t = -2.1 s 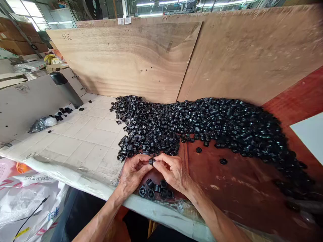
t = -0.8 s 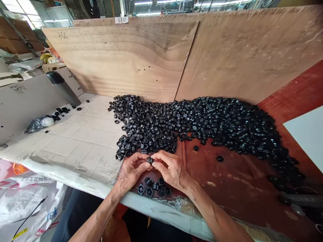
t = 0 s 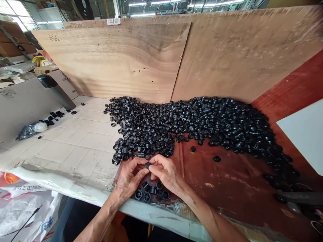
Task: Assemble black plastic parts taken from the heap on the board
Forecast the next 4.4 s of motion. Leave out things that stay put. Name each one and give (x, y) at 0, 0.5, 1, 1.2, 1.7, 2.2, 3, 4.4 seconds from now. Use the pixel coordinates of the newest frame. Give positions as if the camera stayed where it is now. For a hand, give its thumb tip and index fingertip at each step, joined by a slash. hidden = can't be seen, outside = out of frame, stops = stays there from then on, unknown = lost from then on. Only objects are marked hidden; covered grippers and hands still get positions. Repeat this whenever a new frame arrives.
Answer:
black plastic cap assembly: (148, 165) (150, 182) (150, 182) (150, 182) (150, 182) (150, 182) (150, 182) hidden
black plastic cap assembly: hidden hidden (147, 165) (149, 165) (146, 168) (146, 167) (145, 166) (150, 174)
left hand: (149, 169)/(148, 165) (148, 166)/(150, 163) (146, 167)/(150, 169) (145, 168)/(149, 170) (147, 174)/(142, 166) (146, 173)/(144, 167) (145, 170)/(144, 165) (148, 178)/(150, 177)
right hand: (150, 168)/(151, 167) (162, 163)/(157, 161) (155, 167)/(155, 169) (152, 166)/(153, 167) (150, 170)/(150, 170) (148, 168)/(147, 168) (148, 170)/(156, 177) (146, 166)/(153, 181)

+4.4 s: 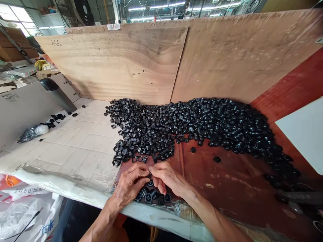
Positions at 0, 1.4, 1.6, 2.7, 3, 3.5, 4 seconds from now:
black plastic cap assembly: (150, 174) (150, 178) (143, 182) (144, 179) (144, 179) (140, 177) (140, 180)
left hand: (148, 178)/(151, 178) (156, 185)/(147, 173) (148, 187)/(142, 177) (145, 184)/(144, 176) (144, 183)/(143, 176) (138, 180)/(139, 176) (141, 182)/(145, 174)
right hand: (146, 166)/(154, 182) (223, 210)/(220, 209) (231, 222)/(228, 220) (229, 210)/(231, 209) (225, 204)/(227, 206) (146, 179)/(140, 178) (164, 188)/(165, 178)

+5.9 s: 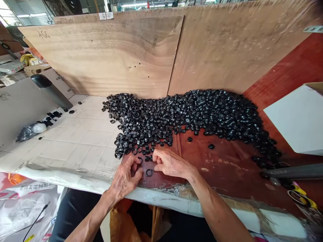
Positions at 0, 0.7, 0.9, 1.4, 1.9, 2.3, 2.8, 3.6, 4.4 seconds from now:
black plastic ring housing: (149, 173) (141, 166) (141, 165) (141, 165) (141, 165) (141, 164) stops
small black plastic insert: hidden (151, 156) (148, 160) (146, 160) (144, 164) (144, 161) hidden hidden hidden
right hand: (159, 167)/(158, 162) (154, 159)/(152, 158) (149, 165)/(145, 158) (146, 165)/(145, 161) (147, 167)/(141, 165) (146, 164)/(149, 164) (143, 164)/(143, 164) (143, 159)/(148, 167) (143, 165)/(143, 164)

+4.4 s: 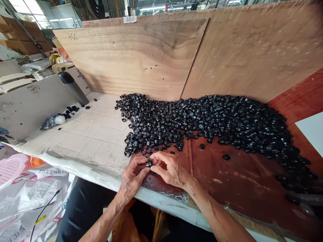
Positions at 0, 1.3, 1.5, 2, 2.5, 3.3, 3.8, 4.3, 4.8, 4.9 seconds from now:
black plastic ring housing: (149, 163) (150, 167) (146, 180) stops
left hand: (149, 168)/(147, 162) (148, 171)/(149, 165) (149, 174)/(151, 176) (147, 163)/(147, 157) (147, 167)/(148, 165) stops
right hand: (153, 166)/(153, 165) (156, 158)/(160, 163) (168, 155)/(171, 158) (157, 171)/(159, 174) (155, 164)/(151, 162) (153, 163)/(150, 160) (154, 163)/(153, 168) (153, 162)/(151, 163) (151, 162)/(149, 153) (151, 160)/(149, 155)

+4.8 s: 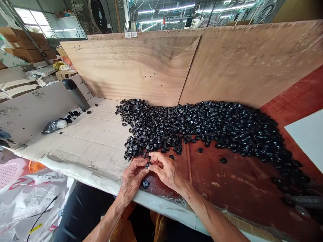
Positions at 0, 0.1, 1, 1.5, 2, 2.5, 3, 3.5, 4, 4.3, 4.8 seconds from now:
black plastic cap assembly: (148, 164) (148, 165) (148, 166) (148, 165) (147, 166) (147, 167) (151, 178) stops
left hand: (148, 170)/(146, 165) (149, 171)/(147, 166) (147, 168)/(145, 164) (147, 169)/(145, 165) (147, 169)/(145, 166) (147, 171)/(146, 167) (142, 160)/(145, 161) (145, 164)/(144, 158) (147, 164)/(146, 160) stops
right hand: (150, 165)/(148, 157) (151, 163)/(149, 158) (151, 167)/(153, 170) (151, 166)/(152, 169) (152, 168)/(151, 169) (151, 171)/(150, 170) (152, 163)/(149, 158) (155, 161)/(152, 159) (153, 163)/(149, 163) stops

